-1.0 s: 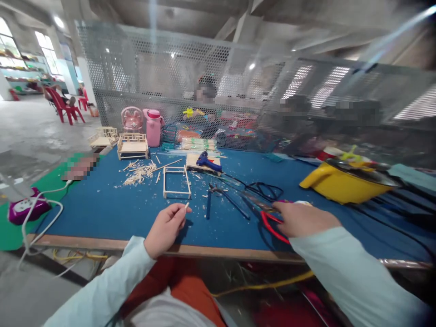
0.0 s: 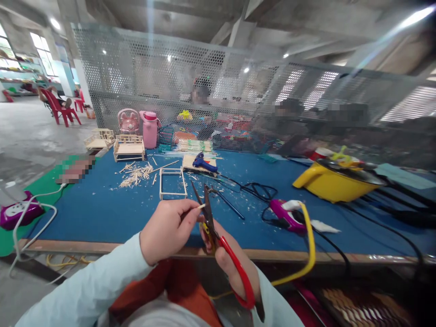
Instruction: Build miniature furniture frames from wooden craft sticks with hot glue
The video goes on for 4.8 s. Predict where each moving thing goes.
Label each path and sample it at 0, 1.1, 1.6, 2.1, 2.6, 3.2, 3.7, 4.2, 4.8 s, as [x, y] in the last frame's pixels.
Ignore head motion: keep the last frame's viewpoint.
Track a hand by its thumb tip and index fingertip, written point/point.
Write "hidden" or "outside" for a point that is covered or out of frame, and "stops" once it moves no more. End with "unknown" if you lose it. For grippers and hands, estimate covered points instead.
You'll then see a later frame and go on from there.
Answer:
red and yellow handled scissors: hidden [219, 242] [217, 246] [216, 235] [248, 206] [253, 207] stops
short wooden stick: [200, 208] [204, 212] [203, 216] [197, 215] [186, 226] [179, 175] [174, 195] stops
left hand: [200, 210]/[208, 218] [203, 215]/[212, 227] [201, 219]/[207, 232] [192, 219]/[202, 222] [180, 223]/[188, 223] [175, 174]/[175, 170] [163, 206]/[161, 173] [169, 203]/[176, 176] [170, 194]/[178, 176]

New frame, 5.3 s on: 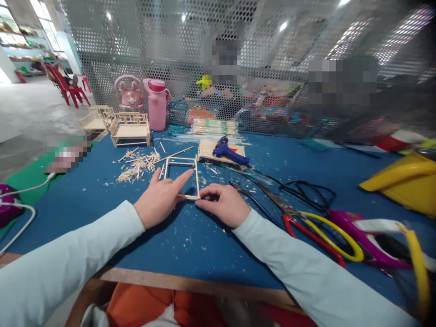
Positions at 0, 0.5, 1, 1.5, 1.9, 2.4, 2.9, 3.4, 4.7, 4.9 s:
short wooden stick: [187, 197] [187, 195] [195, 180] [197, 179] [184, 208] [182, 212] [188, 175] [189, 177] [193, 177] [193, 176]
rectangular wooden stick frame: [182, 178] [182, 177] [192, 169] [194, 167] [191, 167] [186, 164] [186, 167] [185, 168] [187, 169] [188, 170]
left hand: [181, 195]/[191, 172] [180, 196]/[191, 172] [172, 170]/[178, 176] [190, 181]/[185, 177] [187, 180]/[183, 176] [183, 175]/[179, 170] [182, 176]/[181, 177] [182, 177]/[181, 175] [182, 179]/[180, 180] [181, 179]/[180, 181]
right hand: [197, 202]/[197, 199] [198, 199]/[196, 201] [209, 181]/[207, 184] [211, 179]/[208, 182] [215, 181]/[221, 177] [185, 208]/[187, 210] [202, 180]/[193, 179] [200, 179]/[192, 181] [206, 181]/[213, 166] [208, 177]/[213, 168]

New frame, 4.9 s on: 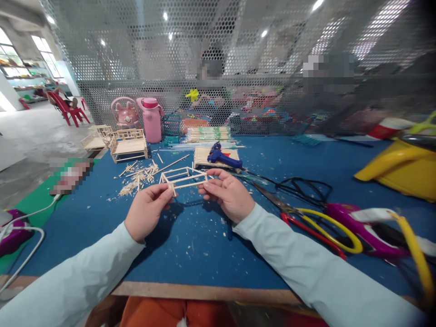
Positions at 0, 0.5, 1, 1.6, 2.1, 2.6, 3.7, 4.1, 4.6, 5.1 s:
right hand: [202, 184]/[207, 175] [203, 183]/[208, 175] [202, 182]/[208, 173] [203, 183]/[208, 172] [213, 182]/[213, 172] [202, 182]/[205, 185] stops

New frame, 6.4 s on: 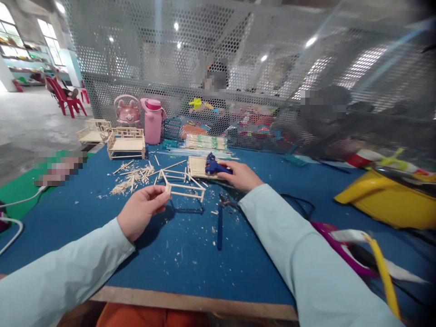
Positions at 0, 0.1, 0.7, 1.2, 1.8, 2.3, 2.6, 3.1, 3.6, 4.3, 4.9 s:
short wooden stick: [185, 194] [186, 194] [186, 195] [187, 198] [187, 197] [187, 197] [188, 197] [188, 197] [188, 198] [178, 219] [173, 225]
rectangular wooden stick frame: [181, 184] [181, 185] [181, 184] [181, 184] [181, 184] [181, 184] [181, 185] [182, 184] [181, 184] [179, 197] [173, 202]
blue hot glue gun: [217, 167] [220, 162] [255, 189] [249, 214] [246, 217] [243, 219] [242, 220] [251, 221] [250, 218] [258, 194] [219, 191]
left hand: [175, 193]/[170, 195] [174, 194]/[170, 196] [175, 193]/[171, 196] [176, 195]/[172, 196] [176, 195]/[172, 197] [175, 194]/[171, 197] [175, 194]/[171, 196] [175, 194]/[171, 196] [175, 195]/[171, 197] [168, 215]/[165, 213] [155, 222]/[156, 223]
right hand: [217, 174]/[214, 165] [219, 166]/[218, 163] [257, 191]/[242, 198] [253, 225]/[265, 255] unknown

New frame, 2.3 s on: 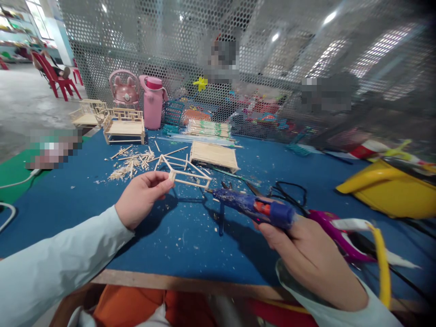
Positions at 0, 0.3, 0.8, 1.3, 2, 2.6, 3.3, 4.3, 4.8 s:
short wooden stick: [190, 183] [191, 184] [191, 184] [191, 184] [180, 205] [174, 211] [174, 211] hidden hidden
rectangular wooden stick frame: [183, 171] [184, 171] [184, 170] [184, 171] [181, 184] [174, 188] [175, 188] [182, 196] [175, 194]
blue hot glue gun: [253, 207] [251, 208] [261, 209] [259, 206] [271, 180] [228, 177] [236, 169] [214, 250] [229, 151]
left hand: [178, 180]/[173, 184] [178, 180]/[173, 183] [178, 181]/[173, 183] [178, 181]/[173, 183] [170, 201]/[167, 200] [156, 208]/[157, 210] [166, 181]/[160, 188] [155, 217]/[159, 214] [151, 211]/[152, 209]

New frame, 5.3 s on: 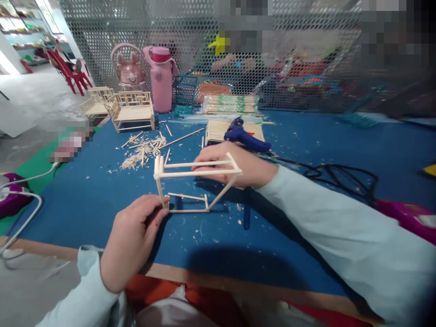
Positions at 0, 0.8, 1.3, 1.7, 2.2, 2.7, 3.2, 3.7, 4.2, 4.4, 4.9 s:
right hand: [196, 169]/[195, 172] [184, 195]/[186, 198] [184, 194]/[187, 199] [185, 198]/[189, 201] [188, 198]/[190, 202] [188, 198]/[192, 203] [183, 186]/[188, 193] [187, 204]/[189, 206] [206, 180]/[216, 184] [241, 142]/[243, 138] [248, 146]/[249, 141]

